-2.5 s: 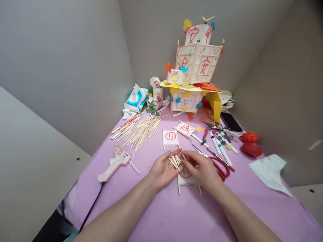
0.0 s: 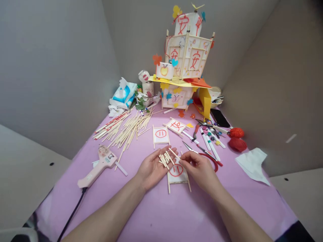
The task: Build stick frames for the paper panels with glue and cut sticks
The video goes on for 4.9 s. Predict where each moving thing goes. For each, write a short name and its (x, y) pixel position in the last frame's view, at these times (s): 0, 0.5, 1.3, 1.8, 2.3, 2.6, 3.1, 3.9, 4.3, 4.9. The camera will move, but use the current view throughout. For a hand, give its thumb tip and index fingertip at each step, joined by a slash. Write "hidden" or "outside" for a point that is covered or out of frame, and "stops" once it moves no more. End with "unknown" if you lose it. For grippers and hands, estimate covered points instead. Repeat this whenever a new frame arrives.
left hand: (163, 150)/(170, 147) (162, 150)/(169, 146) (163, 151)/(168, 146) (160, 149)/(169, 146) (161, 149)/(173, 149) (159, 147)/(175, 150) (158, 148)/(173, 151) (154, 146)/(169, 149) (150, 144)/(166, 145) (150, 143)/(165, 145)
right hand: (182, 160)/(182, 161) (177, 165)/(177, 166) (174, 165)/(176, 164) (174, 167)/(174, 160) (175, 166)/(172, 161) (173, 170)/(165, 163) (169, 163)/(162, 161) (170, 137)/(167, 132) (156, 130)/(156, 128) (156, 130)/(157, 129)

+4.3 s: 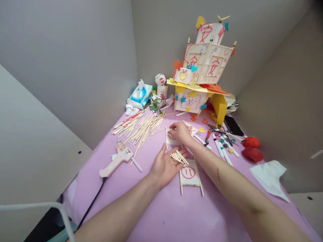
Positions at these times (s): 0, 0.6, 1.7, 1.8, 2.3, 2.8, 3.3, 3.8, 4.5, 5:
bunch of short wooden sticks: (179, 157) (178, 157) (177, 157) (177, 157) (178, 157) (178, 159) (181, 163) (182, 164) (175, 162) (172, 161)
left hand: (167, 143)/(180, 146) (166, 142)/(180, 145) (166, 143)/(179, 146) (166, 143)/(179, 146) (167, 144)/(181, 146) (170, 146)/(183, 150) (172, 146)/(190, 154) (176, 149)/(186, 155) (183, 154)/(182, 157) (186, 155)/(181, 163)
right hand: (170, 131)/(170, 129) (170, 131)/(170, 130) (168, 131)/(169, 131) (168, 131)/(169, 131) (182, 152)/(177, 150) (183, 158)/(178, 154) (182, 164)/(177, 164) (183, 160)/(181, 156) stops

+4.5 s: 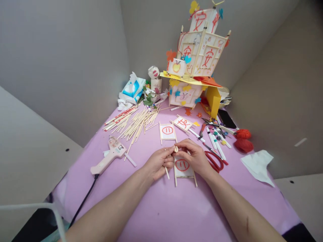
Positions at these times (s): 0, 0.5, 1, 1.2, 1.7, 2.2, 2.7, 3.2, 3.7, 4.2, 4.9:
bunch of short wooden sticks: (169, 156) (166, 155) (165, 154) (165, 155) (165, 159) (165, 159) (166, 152) (167, 153) (164, 150) (163, 150) (162, 149)
right hand: (176, 153)/(174, 146) (176, 155)/(174, 148) (177, 155)/(174, 147) (178, 155)/(174, 147) (177, 157)/(173, 147) (178, 156)/(175, 150) (179, 155)/(176, 147) (178, 147)/(175, 149) (180, 145)/(178, 148) (180, 155)/(179, 152) (178, 155)/(177, 155)

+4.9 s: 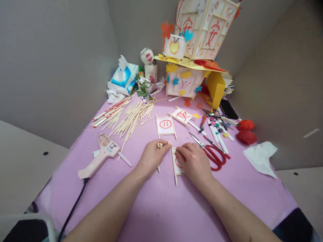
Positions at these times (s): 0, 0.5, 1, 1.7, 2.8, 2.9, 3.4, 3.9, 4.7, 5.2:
bunch of short wooden sticks: (159, 147) (160, 146) (159, 146) (166, 151) (163, 156) stops
short wooden stick: (175, 148) (175, 148) (176, 148) (177, 150) (186, 144) (187, 144) (191, 154) (202, 183) (210, 198) (209, 201)
left hand: (173, 144)/(171, 146) (173, 144)/(171, 146) (174, 143)/(170, 145) (183, 152)/(178, 156) (170, 147)/(169, 140) (169, 142)/(169, 137) (184, 160)/(178, 146) (216, 199)/(199, 171) (213, 203)/(207, 187) (217, 210)/(206, 192)
right hand: (178, 152)/(177, 151) (179, 151)/(176, 151) (180, 149)/(177, 149) (178, 154)/(176, 147) (188, 148)/(185, 143) (188, 148)/(186, 143) (195, 160)/(191, 154) (210, 199)/(204, 176) (216, 206)/(213, 200) (214, 211)/(210, 199)

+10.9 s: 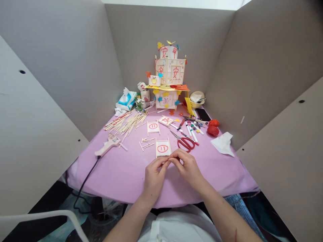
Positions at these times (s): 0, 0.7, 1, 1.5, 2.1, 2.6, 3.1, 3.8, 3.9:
short wooden stick: (165, 157) (163, 157) (161, 157) (165, 146) (166, 148) (161, 156) (159, 162) stops
red-handled pruning shears: (185, 120) (185, 120) (186, 118) (175, 140) (174, 150) (177, 165) (171, 174) stops
left hand: (170, 162)/(172, 159) (162, 159)/(163, 158) (159, 158)/(160, 158) (161, 140)/(161, 142) (164, 143)/(164, 144) (161, 159)/(162, 157) (159, 166)/(162, 163) stops
right hand: (171, 159)/(169, 162) (195, 122)/(198, 121) (200, 120)/(202, 121) (191, 148)/(190, 148) (163, 166)/(168, 157) (194, 184)/(188, 165) (193, 191)/(184, 171) stops

